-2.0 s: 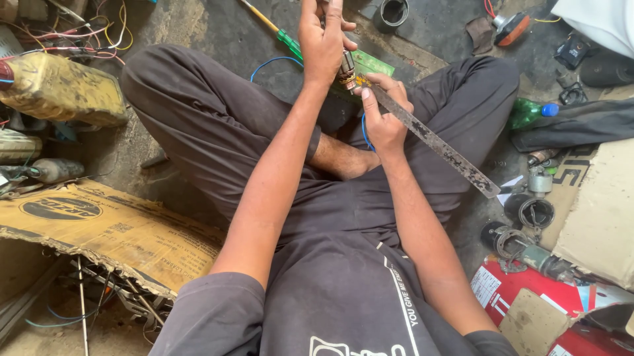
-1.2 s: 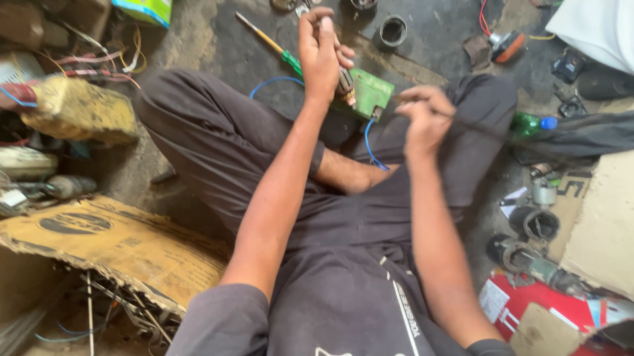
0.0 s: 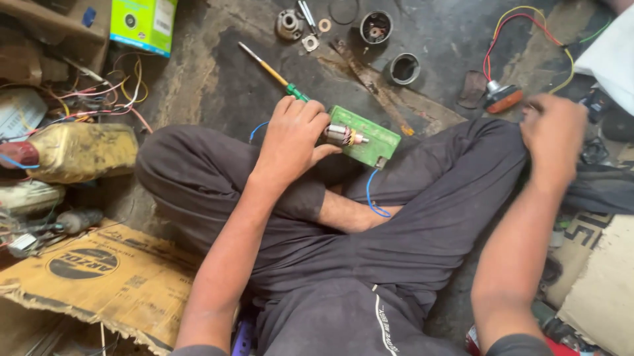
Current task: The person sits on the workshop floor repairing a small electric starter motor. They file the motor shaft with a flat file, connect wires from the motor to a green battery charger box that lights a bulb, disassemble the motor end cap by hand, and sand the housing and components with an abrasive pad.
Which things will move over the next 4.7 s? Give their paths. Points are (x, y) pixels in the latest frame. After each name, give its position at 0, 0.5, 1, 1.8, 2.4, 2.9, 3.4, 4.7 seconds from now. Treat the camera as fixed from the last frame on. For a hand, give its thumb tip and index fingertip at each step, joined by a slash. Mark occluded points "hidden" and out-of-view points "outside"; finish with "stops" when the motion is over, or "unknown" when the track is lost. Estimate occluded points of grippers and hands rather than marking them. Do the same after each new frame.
motor armature with copper windings: (341, 133) (293, 68) (277, 46) stops
orange indicator lamp with red, yellow and green leads: (502, 97) (453, 60) (386, 121) (329, 111) (222, 150) (163, 150) (139, 146) (121, 140)
right hand: (533, 110)/(529, 99) (381, 176)/(375, 159) outside (455, 175)/(436, 175) (234, 194)/(232, 200) (214, 158)/(223, 145) (162, 195)/(162, 191) (120, 189)/(121, 184)

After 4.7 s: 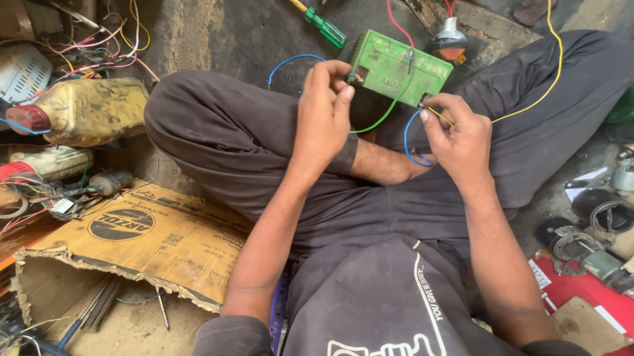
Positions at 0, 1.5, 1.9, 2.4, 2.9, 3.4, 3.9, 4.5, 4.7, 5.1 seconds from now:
orange indicator lamp with red, yellow and green leads: (451, 43) outside outside outside outside outside outside outside outside outside
blue battery wire: (406, 143) (417, 48) (516, 14) outside outside outside outside outside outside outside
left hand: (344, 91)/(339, 69) (425, 91)/(406, 82) (521, 87)/(505, 73) outside outside outside outside outside outside outside
right hand: (420, 113)/(425, 106) (427, 102)/(436, 90) (526, 69)/(532, 61) outside outside outside outside outside outside outside

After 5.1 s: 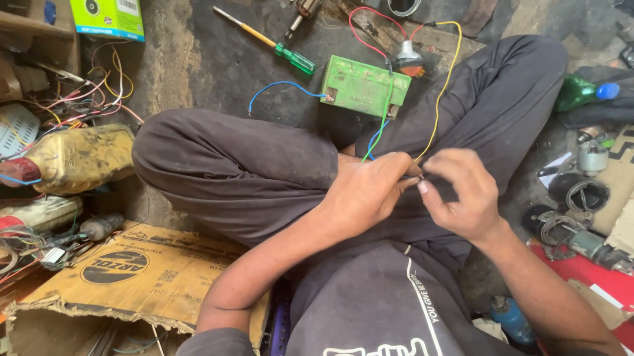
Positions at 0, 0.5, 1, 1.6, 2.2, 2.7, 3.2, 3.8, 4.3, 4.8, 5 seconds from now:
motor armature with copper windings: (308, 7) (308, 7) (308, 7) (308, 7) (324, 7) (337, 8) (331, 59) (383, 159) (353, 197) (340, 220) (337, 223)
orange indicator lamp with red, yellow and green leads: (409, 60) (388, 40) (375, 43) (408, 57) (444, 58) (437, 71) (437, 86) (425, 107) (402, 137) (392, 153) (390, 155)
blue battery wire: (282, 82) (282, 82) (282, 82) (282, 82) (282, 82) (306, 109) (327, 134) (419, 149) (381, 177) (367, 191) (369, 194)
blue battery wire: (373, 141) (353, 129) (351, 128) (437, 126) (332, 277) stops
left hand: (413, 183)/(407, 173) (386, 167)/(385, 156) (383, 170)/(382, 155) (393, 134)/(413, 104) unknown
right hand: (426, 176)/(435, 164) (416, 164)/(402, 160) (398, 162)/(395, 160) (462, 138)/(468, 133) (398, 151)/(425, 150) (303, 105)/(304, 105) (349, 129)/(343, 114) (436, 148)/(432, 145) (388, 174)/(392, 173) (381, 190)/(384, 187) (378, 192)/(382, 189)

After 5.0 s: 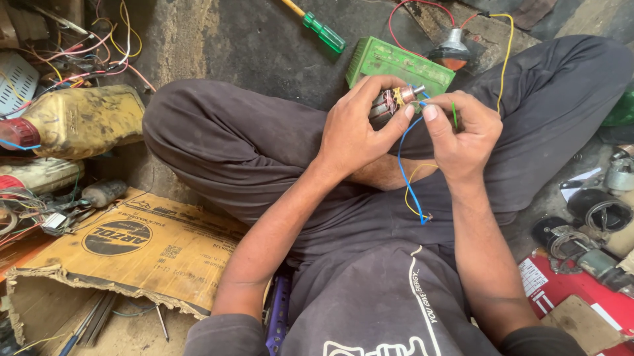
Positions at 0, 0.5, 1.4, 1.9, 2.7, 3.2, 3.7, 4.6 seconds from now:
motor armature with copper windings: (387, 103) (380, 107) (382, 119) (371, 126) (367, 119) (375, 127) (372, 120) hidden
orange indicator lamp with red, yellow and green leads: (453, 50) (444, 56) (429, 73) (415, 77) (413, 70) (420, 80) (414, 70) (406, 40)
blue battery wire: (422, 93) (406, 96) (392, 82) (374, 88) (373, 76) (384, 88) (375, 77) hidden
left hand: (410, 109)/(400, 86) (402, 112)/(391, 93) (394, 125)/(380, 108) (383, 134)/(368, 114) (379, 125)/(363, 107) (387, 134)/(371, 116) (377, 127)/(367, 105) unknown
right hand: (426, 106)/(430, 105) (420, 110)/(424, 109) (408, 130)/(410, 128) (391, 132)/(394, 130) (388, 122)/(392, 122) (393, 131)/(397, 131) (406, 116)/(411, 108) (376, 93)/(380, 89)

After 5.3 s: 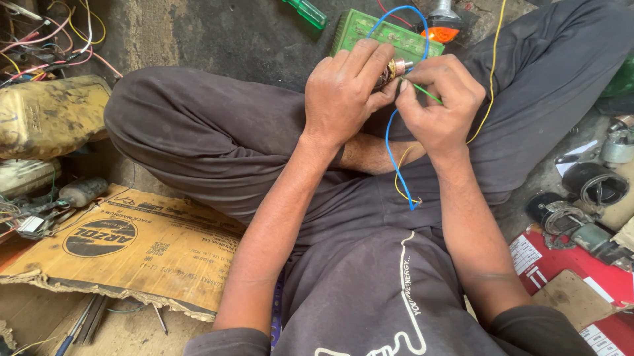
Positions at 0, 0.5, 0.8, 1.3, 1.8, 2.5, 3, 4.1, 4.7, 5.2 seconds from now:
motor armature with copper windings: (386, 73) (385, 69) (388, 67) (387, 66) (382, 55) (369, 31) (373, 57) outside (338, 41) (341, 44)
orange indicator lamp with red, yellow and green leads: (443, 22) (441, 18) (444, 14) (441, 13) outside outside outside outside outside outside
blue battery wire: (406, 8) (405, 3) (408, 0) outside outside outside outside (368, 20) (344, 64) (342, 66)
left hand: (398, 80)/(390, 48) (398, 76)/(387, 46) (399, 75)/(389, 42) (398, 73)/(387, 39) (386, 59)/(380, 27) (384, 41)/(395, 17) (385, 52)/(404, 53) (310, 5)/outside (305, 46)/(343, 23) (321, 44)/(353, 22)
right hand: (406, 80)/(413, 77) (406, 74)/(413, 72) (410, 70)/(415, 64) (406, 67)/(409, 62) (401, 53)/(403, 41) (405, 31)/(410, 24) (465, 39)/(464, 33) (413, 12)/outside (368, 33)/(380, 22) (356, 22)/outside

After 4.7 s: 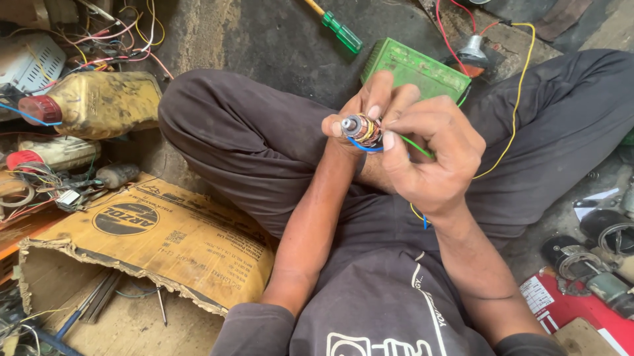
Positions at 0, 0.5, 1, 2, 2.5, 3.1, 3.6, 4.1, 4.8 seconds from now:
motor armature with copper windings: (364, 130) (366, 129) (368, 115) (370, 99) (371, 93) (397, 78) (407, 82) (417, 82) (417, 89)
orange indicator lamp with red, yellow and green leads: (472, 57) (472, 50) (480, 28) (481, 7) (481, 5) (481, 9) (482, 25) (479, 36) (474, 45)
blue battery wire: (367, 148) (364, 147) (367, 134) (368, 118) (368, 113) (393, 100) (403, 104) (421, 103) (423, 111)
left hand: (335, 131)/(370, 114) (349, 130)/(379, 111) (351, 117)/(380, 97) (349, 98)/(385, 82) (351, 89)/(386, 77) (375, 74)/(408, 58) (388, 83)/(409, 66) (405, 89)/(409, 68) (411, 97)/(403, 76)
right hand: (390, 129)/(400, 125) (380, 121)/(388, 109) (382, 104)/(392, 93) (391, 91)/(401, 81) (386, 89)/(397, 80) (415, 84)/(426, 75) (421, 85)/(433, 80) (435, 90)/(450, 87) (435, 100)/(447, 95)

